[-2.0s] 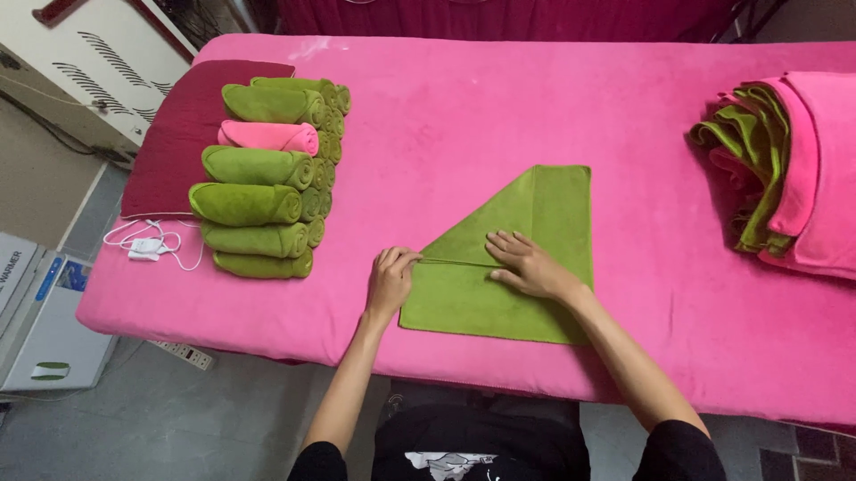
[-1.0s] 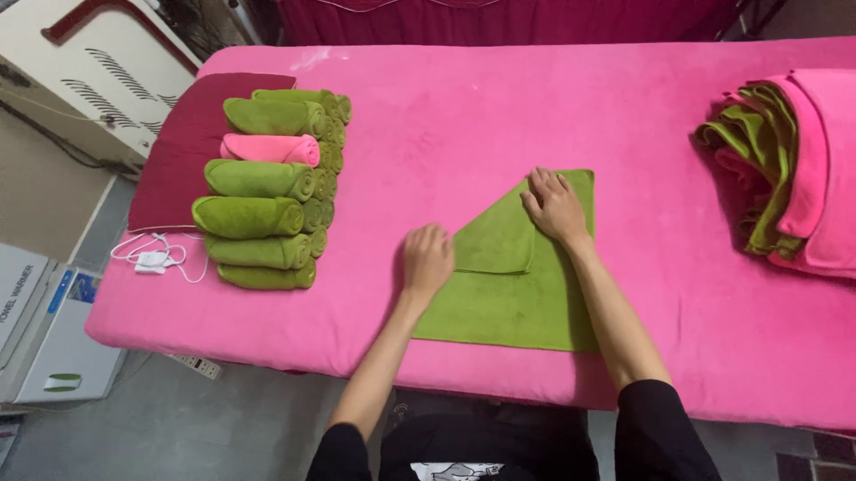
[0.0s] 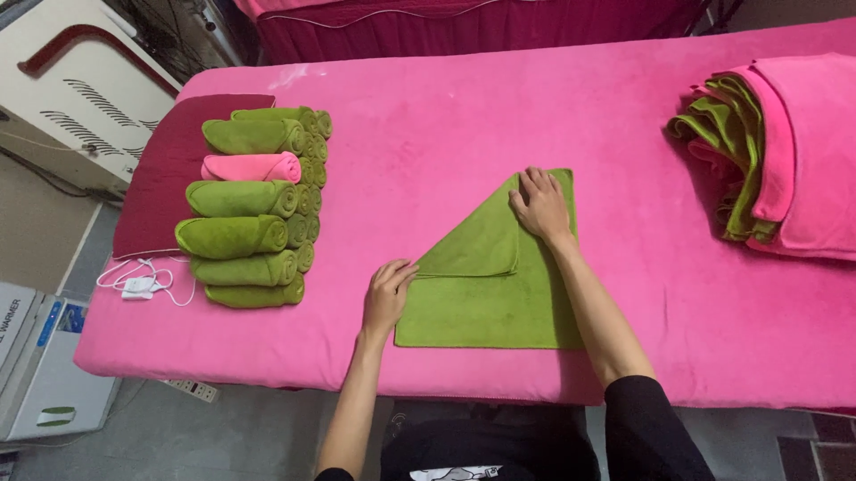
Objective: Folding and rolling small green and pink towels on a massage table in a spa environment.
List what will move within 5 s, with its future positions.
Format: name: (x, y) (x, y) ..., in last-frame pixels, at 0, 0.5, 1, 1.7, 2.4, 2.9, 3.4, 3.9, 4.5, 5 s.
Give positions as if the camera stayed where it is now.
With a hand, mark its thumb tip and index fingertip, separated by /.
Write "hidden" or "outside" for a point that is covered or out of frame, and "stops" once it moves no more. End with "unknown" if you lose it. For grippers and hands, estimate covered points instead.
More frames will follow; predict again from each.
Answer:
left hand: (414, 276)/(418, 268) (431, 273)/(426, 269) (592, 366)/(594, 341) (561, 283)/(560, 262) (547, 227)/(541, 218) (574, 243)/(570, 228) (501, 310)/(502, 292) (557, 248)/(561, 234) (555, 258)/(561, 234) (484, 343)/(486, 315)
right hand: (510, 190)/(520, 172) (527, 181)/(532, 165) (646, 310)/(630, 291) (597, 311)/(578, 294) (606, 318)/(587, 291) (610, 311)/(588, 282) (598, 308)/(597, 283) (602, 308)/(604, 285) (600, 302)/(608, 276) (573, 286)/(583, 263)

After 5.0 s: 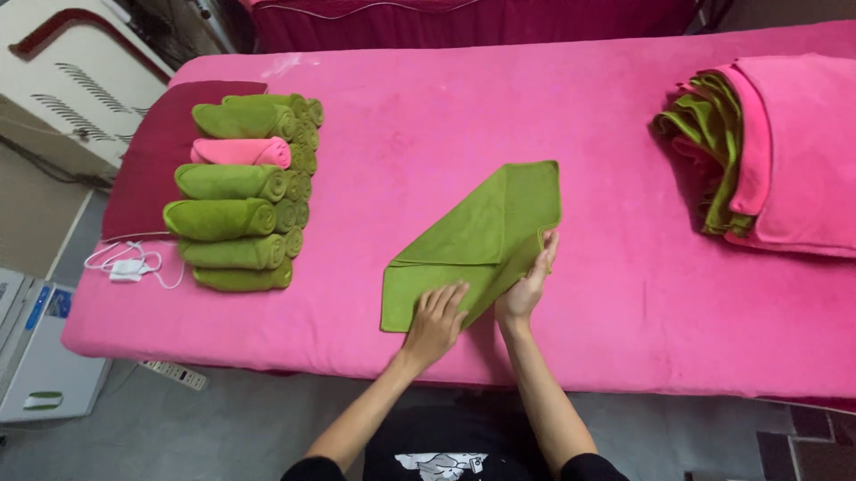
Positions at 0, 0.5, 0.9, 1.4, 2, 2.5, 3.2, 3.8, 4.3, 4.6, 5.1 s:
left hand: (468, 313)/(471, 285) (447, 349)/(444, 320) (437, 260)/(431, 246) (449, 208)/(449, 205) (446, 209)/(446, 205) (448, 209)/(447, 203) (445, 211)/(448, 205) (445, 212)/(448, 206) (445, 213)/(448, 206) (440, 211)/(444, 205) (455, 334)/(455, 291)
right hand: (550, 253)/(562, 233) (499, 217)/(515, 208) (484, 206)/(501, 202) (494, 204)/(514, 191) (508, 214)/(517, 195) (478, 256)/(482, 229) (503, 238)/(519, 214) (440, 299)/(446, 253) (519, 223)/(531, 203) (481, 249)/(475, 223) (480, 286)/(463, 241)

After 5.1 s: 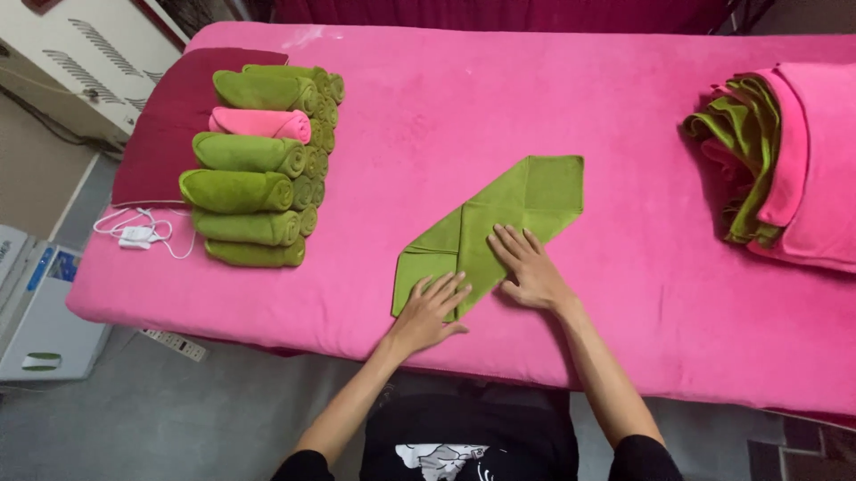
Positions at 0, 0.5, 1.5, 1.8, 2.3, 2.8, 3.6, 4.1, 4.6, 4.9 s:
small green towel: (487, 237) (486, 237) (486, 222) (422, 195) (483, 233) (491, 226) (500, 237) stops
left hand: (471, 332)/(474, 288) (457, 318)/(462, 307) (404, 268)/(417, 264) (413, 111)/(419, 106) (524, 138)/(523, 134) (464, 260)/(441, 240) (478, 175)/(455, 158) (514, 124)/(505, 102) (504, 132)/(507, 112) (497, 169)/(490, 152)
right hand: (500, 285)/(486, 237) (506, 269)/(498, 233) (493, 251)/(489, 240) (466, 218)/(468, 212) (504, 213)/(507, 218) (515, 264)/(536, 228) (534, 159)/(549, 154) (542, 141)/(544, 122) (539, 140)/(544, 132) (501, 163)/(504, 147)

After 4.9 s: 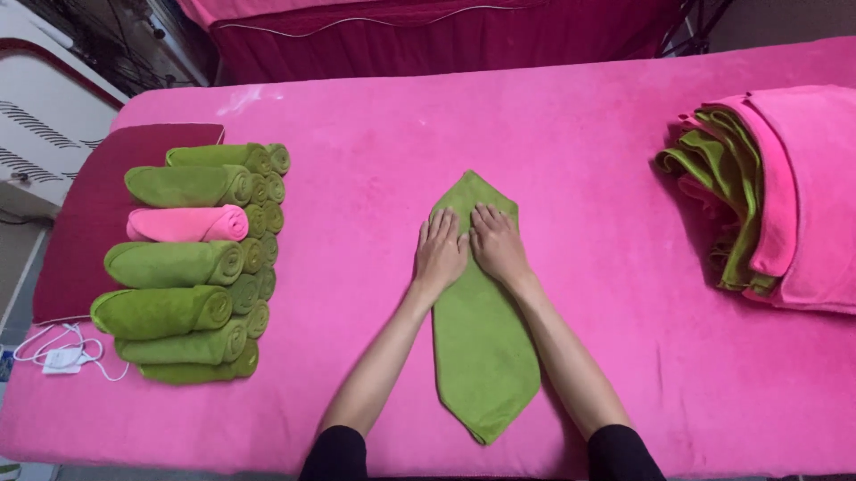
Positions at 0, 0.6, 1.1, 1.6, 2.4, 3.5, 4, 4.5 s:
left hand: (467, 234)/(458, 214) (447, 218)/(445, 201) (417, 235)/(421, 221) (435, 298)/(428, 256) (458, 256)/(457, 229) (468, 224)/(469, 197) (465, 227)/(459, 203) (472, 280)/(467, 250)
right hand: (470, 228)/(471, 210) (459, 205)/(460, 181) (508, 200)/(508, 189) (462, 264)/(471, 246) (474, 236)/(488, 212) (468, 214)/(468, 196) (469, 216)/(471, 199) (474, 270)/(477, 249)

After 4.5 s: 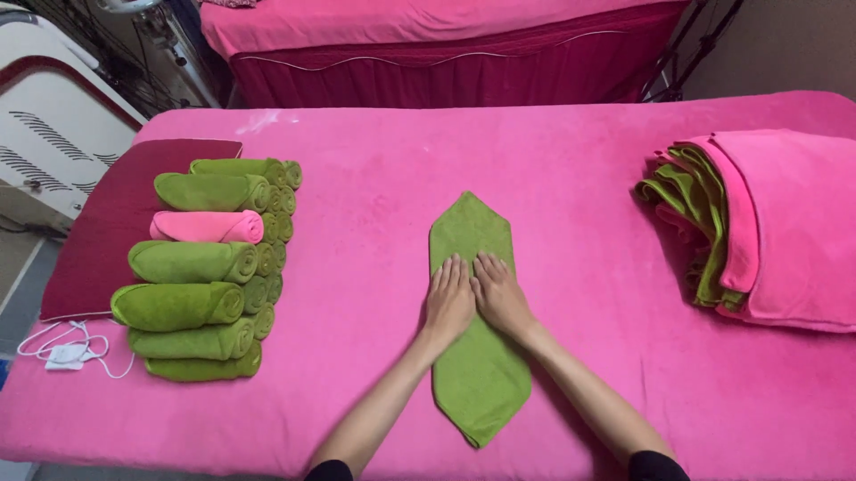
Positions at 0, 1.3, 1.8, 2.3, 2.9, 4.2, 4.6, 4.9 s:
left hand: (468, 290)/(464, 261) (467, 321)/(468, 295) (466, 373)/(467, 343) (456, 423)/(470, 380) (458, 418)/(484, 402) (471, 388)/(470, 381) (477, 412)/(478, 399) (473, 401)/(477, 397)
right hand: (470, 278)/(473, 260) (477, 313)/(477, 287) (495, 372)/(491, 340) (506, 415)/(493, 377) (503, 415)/(492, 394) (498, 391)/(498, 377) (498, 391)/(496, 382) (492, 411)/(488, 400)

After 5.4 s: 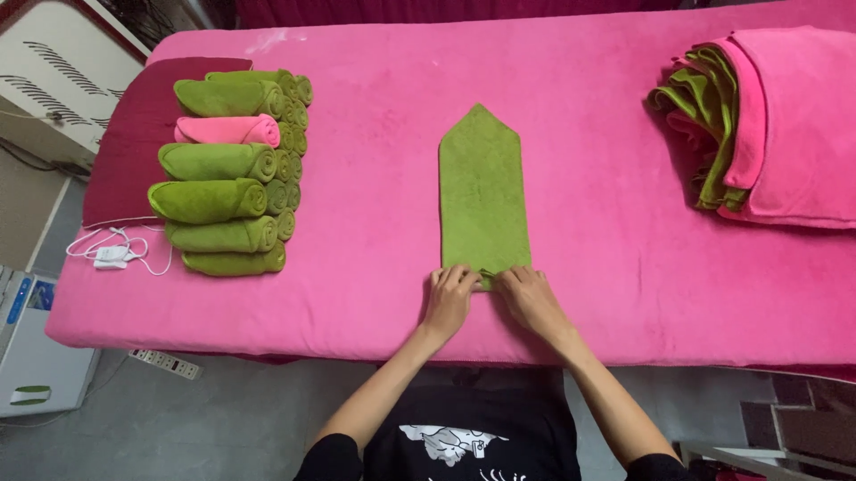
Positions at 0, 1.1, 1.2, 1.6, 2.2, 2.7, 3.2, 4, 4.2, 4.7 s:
small green towel: (483, 207) (480, 202) (481, 201) (482, 199) (481, 195) (481, 192) (478, 187) (481, 177) stops
left hand: (471, 287)/(479, 283) (476, 273)/(478, 269) (477, 272)/(480, 271) (476, 270)/(482, 265) (481, 264)/(480, 255) (476, 248)/(480, 241) (471, 242)/(471, 238) (471, 211)/(476, 216) (473, 208)/(478, 205) (481, 225)/(486, 212)
right hand: (502, 286)/(497, 284) (501, 272)/(491, 272) (501, 276)/(489, 271) (508, 276)/(491, 265) (510, 264)/(495, 256) (521, 249)/(505, 243) (502, 252)/(495, 239) (509, 220)/(500, 219) (510, 212)/(502, 215) (498, 231)/(494, 215)

